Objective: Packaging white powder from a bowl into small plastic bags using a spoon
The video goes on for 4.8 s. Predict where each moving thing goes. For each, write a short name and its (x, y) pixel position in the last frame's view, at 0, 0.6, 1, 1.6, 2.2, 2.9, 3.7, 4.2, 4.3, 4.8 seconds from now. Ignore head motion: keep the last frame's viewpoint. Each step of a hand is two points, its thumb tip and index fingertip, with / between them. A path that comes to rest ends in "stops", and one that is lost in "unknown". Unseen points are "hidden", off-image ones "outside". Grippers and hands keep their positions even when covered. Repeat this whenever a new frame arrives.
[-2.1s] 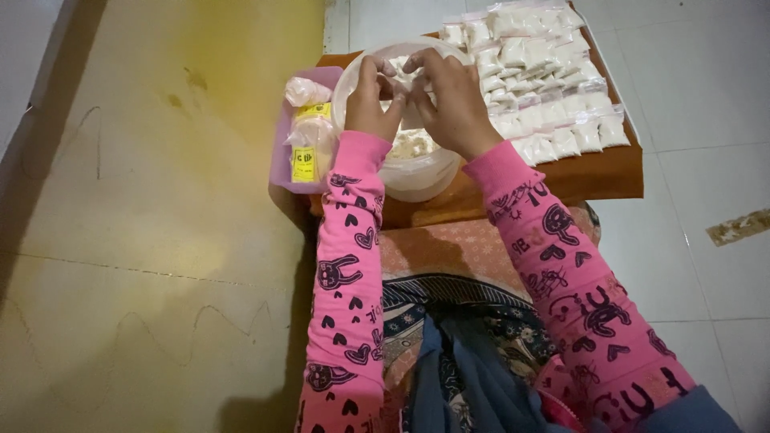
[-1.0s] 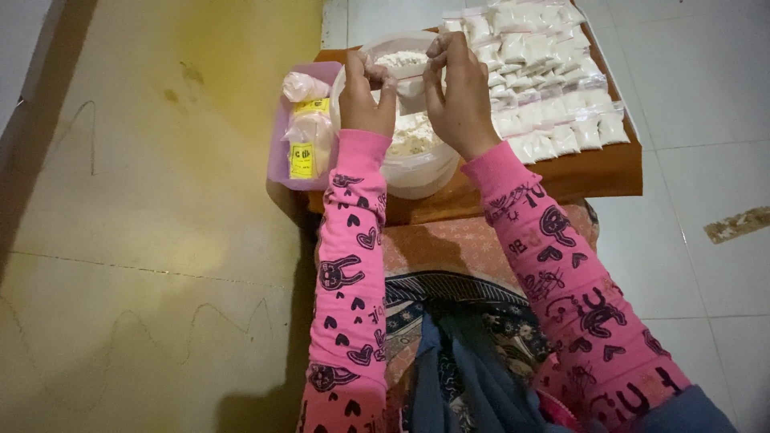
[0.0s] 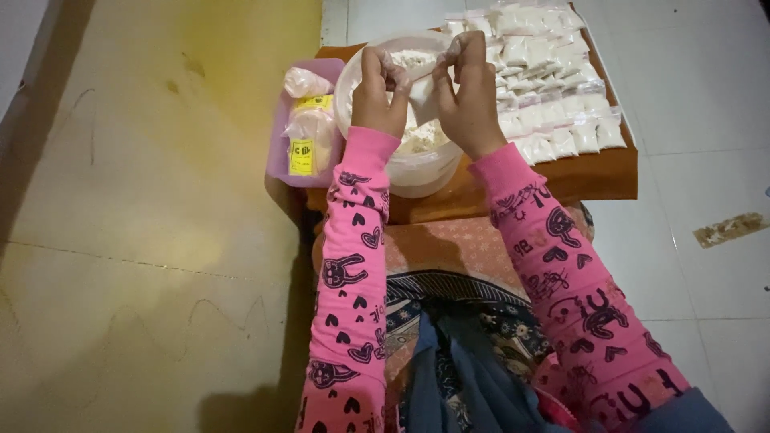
small plastic bag filled with white powder: (420, 94) (412, 95) (416, 95) (410, 102) (408, 97) (407, 104) (595, 143) (606, 139) stops
left hand: (405, 84)/(393, 66) (396, 77)/(383, 60) (416, 88)/(397, 66) (409, 89)/(388, 58) (395, 85)/(373, 62) (400, 90)/(376, 62) (398, 86)/(377, 66) (402, 90)/(383, 66) (402, 89)/(384, 74) (403, 89)/(390, 86)
right hand: (441, 70)/(448, 49) (420, 77)/(424, 70) (426, 76)/(427, 71) (420, 82)/(425, 80) (422, 74)/(429, 78) (418, 83)/(422, 85) (584, 127)/(585, 127) (512, 148)/(518, 140) (512, 151)/(514, 141) (497, 173)/(496, 162)

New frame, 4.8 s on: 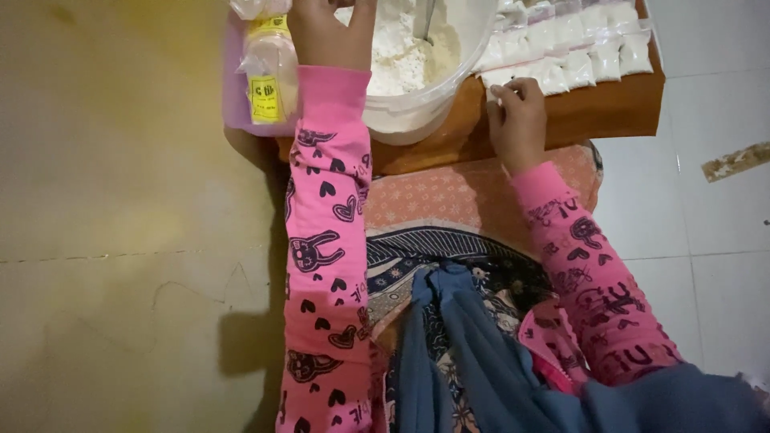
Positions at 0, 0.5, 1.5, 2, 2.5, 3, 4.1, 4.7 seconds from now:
empty clear plastic bag: hidden hidden hidden hidden hidden (237, 76) (256, 32) (375, 20)
metal spoon: (427, 20) (421, 14) (410, 1) (409, 0) (408, 3) (411, 4) outside outside
left hand: outside outside (261, 94)/(277, 88) (285, 117)/(261, 105) (280, 114)/(271, 108) (246, 80)/(239, 88) (241, 51)/(218, 51) (362, 6)/outside
right hand: (495, 103)/(495, 90) outside (374, 26)/(381, 27) (373, 25)/(381, 29) (370, 30)/(378, 30) (372, 30)/(381, 30) (372, 30)/(386, 10) (399, 6)/outside

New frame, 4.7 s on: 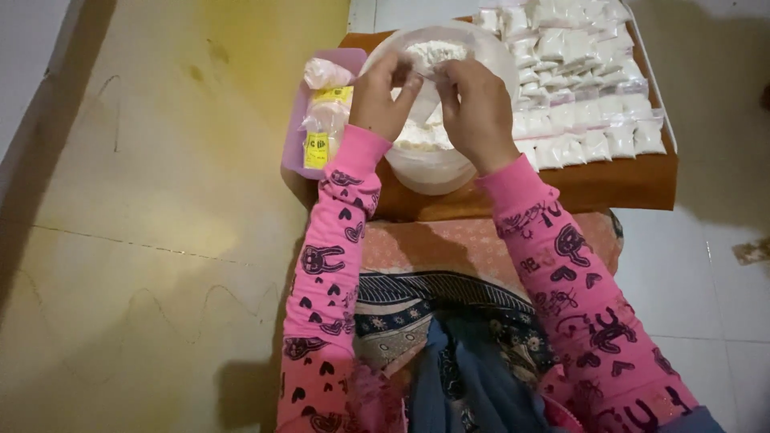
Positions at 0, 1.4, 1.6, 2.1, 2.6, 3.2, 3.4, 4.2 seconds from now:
empty clear plastic bag: (423, 94) (418, 81) (418, 80) (433, 92) (422, 86) (418, 84) (428, 75) (410, 71)
metal spoon: (464, 76) (464, 76) (464, 76) (464, 76) (464, 76) (464, 76) (464, 76) (444, 83)
left hand: (415, 84)/(413, 66) (419, 81)/(412, 80) (427, 85)/(415, 75) (443, 100)/(422, 65) (447, 108)/(418, 73) (443, 97)/(410, 88) (443, 90)/(416, 74) (425, 81)/(401, 73)
right hand: (442, 86)/(440, 80) (427, 88)/(433, 91) (429, 89)/(431, 92) (437, 92)/(431, 94) (439, 93)/(429, 95) (437, 92)/(427, 105) (468, 67)/(456, 56) (455, 71)/(451, 68)

